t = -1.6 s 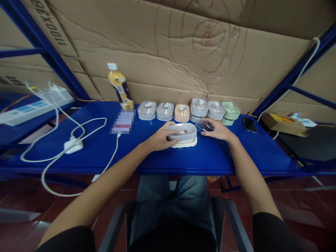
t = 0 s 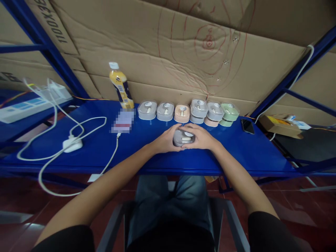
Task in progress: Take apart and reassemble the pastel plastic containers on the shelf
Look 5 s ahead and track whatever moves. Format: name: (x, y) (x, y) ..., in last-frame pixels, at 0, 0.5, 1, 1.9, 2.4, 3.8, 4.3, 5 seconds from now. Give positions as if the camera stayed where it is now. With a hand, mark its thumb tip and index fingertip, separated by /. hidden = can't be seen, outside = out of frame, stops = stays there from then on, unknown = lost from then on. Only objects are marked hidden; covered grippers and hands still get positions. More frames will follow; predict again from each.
gray oval plastic container: (183, 137) (173, 102) (184, 105) stops
gray oval plastic container: (148, 110) (148, 110) (148, 110) (153, 97) (186, 135) (172, 124) (185, 135) (184, 135)
clear plastic lid: hidden hidden hidden hidden (186, 134) (202, 129) (190, 132) (186, 133)
left hand: (183, 149)/(184, 124) (178, 110)/(162, 96) (187, 105)/(177, 100) (156, 108)/(143, 94) (184, 150)/(186, 121) (171, 133)/(168, 119) (183, 148)/(183, 124) (185, 148)/(182, 119)
right hand: (181, 149)/(177, 129) (205, 116)/(199, 115) (203, 118)/(198, 119) (202, 119)/(198, 118) (179, 150)/(180, 121) (199, 139)/(200, 123) (187, 142)/(184, 121) (184, 147)/(178, 128)

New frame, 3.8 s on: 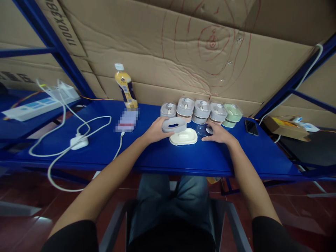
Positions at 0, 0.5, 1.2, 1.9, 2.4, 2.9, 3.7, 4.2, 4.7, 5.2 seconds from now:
gray oval plastic container: (185, 106) (185, 106) (185, 106) (185, 106) (185, 106) (185, 106) (170, 105) stops
gray oval plastic container: (174, 125) (187, 136) (187, 135) (187, 135) (182, 125) (168, 102) (153, 103) stops
gray oval plastic container: (168, 111) (168, 111) (168, 111) (168, 111) (168, 111) (168, 111) (154, 115) stops
peach oval plastic container: (186, 118) (186, 118) (186, 118) (186, 118) (186, 118) (186, 118) (170, 117) stops
gray oval plastic container: (202, 109) (202, 109) (202, 109) (202, 109) (202, 109) (202, 109) (186, 107) stops
gray oval plastic container: (200, 120) (200, 120) (200, 120) (200, 120) (200, 120) (200, 120) (185, 119) stops
gray oval plastic container: (218, 112) (218, 112) (218, 112) (218, 112) (218, 112) (218, 112) (203, 110) stops
peach oval plastic container: (215, 123) (215, 123) (215, 123) (215, 123) (215, 123) (215, 123) (200, 122) stops
green oval plastic container: (233, 112) (233, 112) (233, 112) (233, 112) (233, 112) (232, 113) (218, 111) (225, 105) (184, 133) (186, 134)
green oval plastic container: (229, 124) (229, 124) (229, 124) (229, 124) (229, 124) (228, 124) (214, 123) (216, 118) stops
clear plastic lid: (205, 130) (192, 132) (189, 134) (189, 133) hidden hidden hidden hidden hidden hidden
left hand: (173, 133)/(171, 120) (185, 148)/(186, 124) (187, 149)/(185, 120) (186, 147)/(184, 120) (179, 136)/(176, 115) (176, 106)/(160, 97) (149, 100)/(144, 96) (156, 99)/(146, 91) (181, 144)/(182, 121) (186, 149)/(183, 122)
right hand: (202, 140)/(202, 124) (189, 142)/(186, 122) (186, 147)/(181, 129) (186, 147)/(183, 124) (193, 132)/(195, 114) (244, 111)/(244, 109) (215, 113)/(224, 109) (221, 111)/(235, 103) (194, 144)/(188, 122) (183, 144)/(184, 125)

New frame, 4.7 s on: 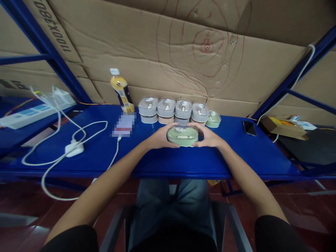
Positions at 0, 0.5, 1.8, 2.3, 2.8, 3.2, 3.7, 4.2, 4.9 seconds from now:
green oval plastic container: (182, 136) (184, 137) (185, 136) (184, 137) (183, 137) (182, 139) (216, 142) (227, 119) (227, 120)
green oval plastic container: (213, 119) (213, 119) (213, 119) (213, 119) (213, 119) (213, 119) (213, 119) (213, 119) (216, 130)
left hand: (179, 147)/(180, 124) (185, 152)/(181, 124) (185, 149)/(182, 124) (185, 149)/(182, 125) (182, 150)/(182, 125) (181, 151)/(182, 128) (180, 146)/(180, 128) stops
right hand: (192, 147)/(185, 125) (181, 147)/(182, 128) (186, 145)/(183, 123) (181, 148)/(180, 127) (180, 146)/(178, 127) (181, 150)/(177, 128) (214, 151)/(219, 134) (222, 125)/(233, 117) (214, 137)/(218, 129)

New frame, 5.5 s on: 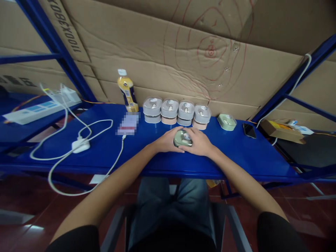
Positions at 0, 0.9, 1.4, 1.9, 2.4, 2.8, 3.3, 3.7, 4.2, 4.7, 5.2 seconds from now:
gray oval plastic container: (202, 113) (202, 113) (202, 113) (202, 113) (202, 113) (202, 113) (201, 113) (207, 110) (188, 141) (185, 139) (175, 127)
green oval plastic container: (183, 139) (172, 126) (184, 137) (183, 137) (196, 143) (217, 132) (216, 128) (215, 125) (214, 120) stops
clear plastic lid: (185, 137) (200, 129) (193, 132) (184, 135) hidden hidden hidden hidden hidden hidden hidden
clear plastic lid: hidden hidden hidden hidden hidden hidden hidden hidden (187, 139) (198, 127) (204, 129)
left hand: (183, 152)/(184, 128) (174, 132)/(171, 128) (183, 147)/(182, 126) (184, 152)/(181, 122) (183, 150)/(182, 126) (183, 145)/(183, 128) (183, 144)/(183, 129) (183, 143)/(181, 126) (182, 153)/(185, 129) (182, 148)/(186, 130) (173, 133)/(171, 131)
right hand: (179, 148)/(182, 130) (196, 135)/(198, 125) (188, 142)/(188, 124) (179, 146)/(179, 129) (197, 154)/(197, 137) (214, 140)/(223, 130) (198, 117)/(210, 110) (203, 116)/(214, 107) (192, 158)/(187, 132) (194, 133)/(195, 121) (200, 134)/(201, 125)

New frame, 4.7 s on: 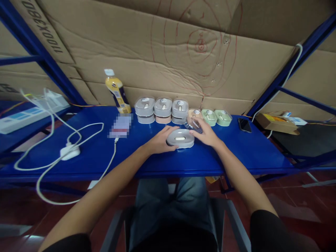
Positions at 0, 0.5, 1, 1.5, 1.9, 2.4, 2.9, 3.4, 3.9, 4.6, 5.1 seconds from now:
gray oval plastic container: (180, 138) (169, 126) (180, 134) (180, 137) (185, 138) (226, 109) stops
peach oval plastic container: (195, 116) (195, 116) (195, 116) (195, 116) (195, 116) (195, 116) (195, 116) (196, 130) (180, 139) (173, 130) (184, 138)
clear plastic lid: (193, 125) (200, 126) (196, 128) (181, 134) (185, 135) hidden hidden hidden hidden hidden hidden
clear plastic lid: hidden hidden hidden hidden hidden hidden hidden hidden (181, 136) (201, 129) (186, 135)
left hand: (178, 147)/(181, 129) (168, 132)/(166, 131) (179, 143)/(178, 125) (182, 149)/(177, 123) (181, 148)/(177, 125) (180, 143)/(178, 128) (179, 143)/(178, 129) (181, 144)/(178, 129) (181, 153)/(181, 127) (175, 135)/(175, 131) (183, 150)/(180, 126)
right hand: (188, 132)/(189, 119) (195, 132)/(196, 123) (190, 138)/(189, 120) (178, 149)/(175, 129) (187, 151)/(183, 129) (221, 111)/(233, 105) (206, 115)/(210, 107) (191, 134)/(200, 126) (177, 152)/(176, 130) (198, 136)/(199, 124) (185, 149)/(181, 128)

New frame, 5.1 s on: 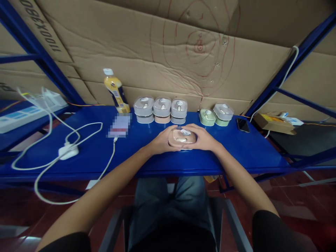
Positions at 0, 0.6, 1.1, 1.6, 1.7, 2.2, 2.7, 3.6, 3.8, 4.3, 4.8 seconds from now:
gray oval plastic container: (179, 109) (179, 109) (179, 109) (179, 109) (179, 109) (181, 105) (180, 138) (173, 126) (171, 126) (180, 136) (180, 138)
peach oval plastic container: (182, 137) (181, 138) (195, 136) (191, 117) (191, 117) stops
clear plastic lid: hidden hidden hidden hidden hidden hidden (180, 135) (199, 120) (196, 123) (183, 133) (182, 136)
left hand: (181, 150)/(178, 126) (181, 151)/(177, 125) (178, 142)/(178, 128) (178, 141)/(178, 130) (177, 141)/(178, 130) (177, 139)/(176, 129) (177, 149)/(177, 125) (171, 132)/(172, 129) (169, 131)/(169, 126) (181, 148)/(176, 123) (180, 150)/(178, 125)
right hand: (183, 149)/(180, 128) (178, 150)/(175, 130) (196, 147)/(199, 132) (192, 113)/(195, 112) (181, 112)/(189, 109) (177, 109)/(188, 103) (188, 150)/(179, 128) (194, 125)/(196, 115) (193, 130)/(194, 118) (179, 146)/(176, 126) (179, 148)/(175, 128)

